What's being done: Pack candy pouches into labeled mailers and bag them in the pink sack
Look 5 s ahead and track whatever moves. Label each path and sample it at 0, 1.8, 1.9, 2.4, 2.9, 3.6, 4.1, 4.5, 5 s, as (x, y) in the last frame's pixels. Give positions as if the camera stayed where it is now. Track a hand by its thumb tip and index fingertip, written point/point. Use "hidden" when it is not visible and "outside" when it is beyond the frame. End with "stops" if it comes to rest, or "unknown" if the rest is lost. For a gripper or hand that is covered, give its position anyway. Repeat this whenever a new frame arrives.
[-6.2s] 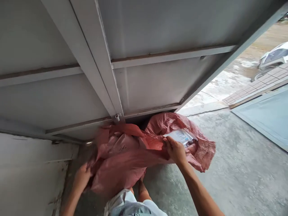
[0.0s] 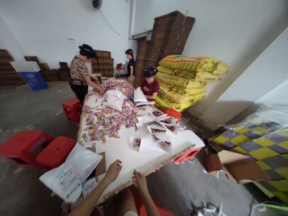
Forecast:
white padded mailer: (144, 144) (144, 144) (144, 144) (145, 157) (146, 175) (141, 172) (126, 173) (130, 175) (130, 175)
white padded mailer: hidden (169, 149) (169, 149) (169, 149) (169, 149) (169, 149) (171, 146) (167, 159) (166, 166)

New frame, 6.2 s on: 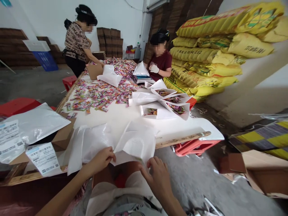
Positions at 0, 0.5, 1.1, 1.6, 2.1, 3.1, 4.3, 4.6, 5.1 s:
white padded mailer: (136, 144) (130, 145) (128, 144) (120, 152) (127, 154) hidden (114, 136) stops
white padded mailer: (155, 111) (155, 111) (155, 111) (155, 111) (155, 111) (155, 111) (158, 136) (157, 142) (155, 144)
left hand: (112, 156)/(116, 162) (104, 163)/(111, 164) (104, 166)/(110, 164) (95, 160)/(101, 154) (104, 175)/(115, 169) unknown
right hand: (141, 162)/(147, 167) (144, 174)/(144, 168) (150, 156)/(149, 157) (138, 171)/(133, 170) (152, 169)/(146, 168) (118, 156)/(119, 163) (167, 154)/(164, 153) (145, 158)/(144, 156) (150, 163)/(150, 166)

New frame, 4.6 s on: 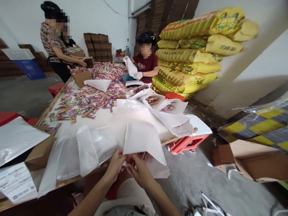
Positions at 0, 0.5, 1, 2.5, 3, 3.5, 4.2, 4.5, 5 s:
white padded mailer: (95, 147) (95, 147) (95, 147) (89, 150) (75, 153) stops
white padded mailer: (144, 146) (143, 147) (129, 137) stops
strip of shipping labels: (17, 183) (17, 183) (17, 183) (17, 183) (15, 185) (13, 195) (24, 185) (13, 198) (5, 204)
printed shipping label: hidden hidden hidden hidden hidden hidden (39, 151) (57, 158) (56, 160)
left hand: (129, 152)/(125, 154) (125, 155)/(121, 154) (113, 162)/(119, 153) (91, 145)/(84, 137) outside/(5, 200) outside/(8, 191) outside outside outside
right hand: (130, 166)/(128, 164) (132, 171)/(132, 174) (192, 175)/(190, 169) (116, 156)/(115, 168) (22, 192)/(22, 172) (7, 208)/outside (48, 143)/(53, 144) (62, 152)/(62, 148) (53, 178)/(60, 152)

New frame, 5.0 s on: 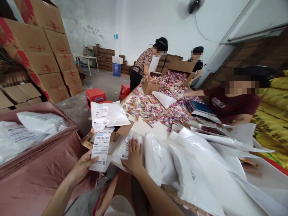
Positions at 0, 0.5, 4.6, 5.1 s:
white padded mailer: (256, 195) (256, 195) outside outside
strip of shipping labels: (100, 151) (106, 151) (135, 119) (135, 119)
left hand: (99, 157)/(102, 148) (106, 159)/(109, 157) outside outside
right hand: (122, 157)/(131, 141) (112, 158)/(108, 152) outside outside

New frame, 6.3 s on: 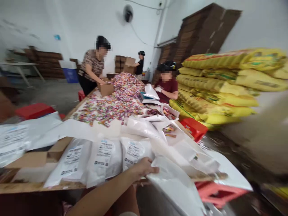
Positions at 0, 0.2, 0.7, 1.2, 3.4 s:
white padded mailer: (176, 186) (147, 175) (92, 153) (92, 156) (91, 153)
white padded mailer: (173, 135) (173, 135) (173, 135) (173, 135) (156, 163)
strip of shipping labels: (72, 130) (72, 130) (30, 163) (41, 171) hidden
left hand: (160, 169)/(154, 164) (130, 135)/(130, 130) (48, 180)/(56, 166) (75, 167)/(74, 153) (149, 156)/(149, 157)

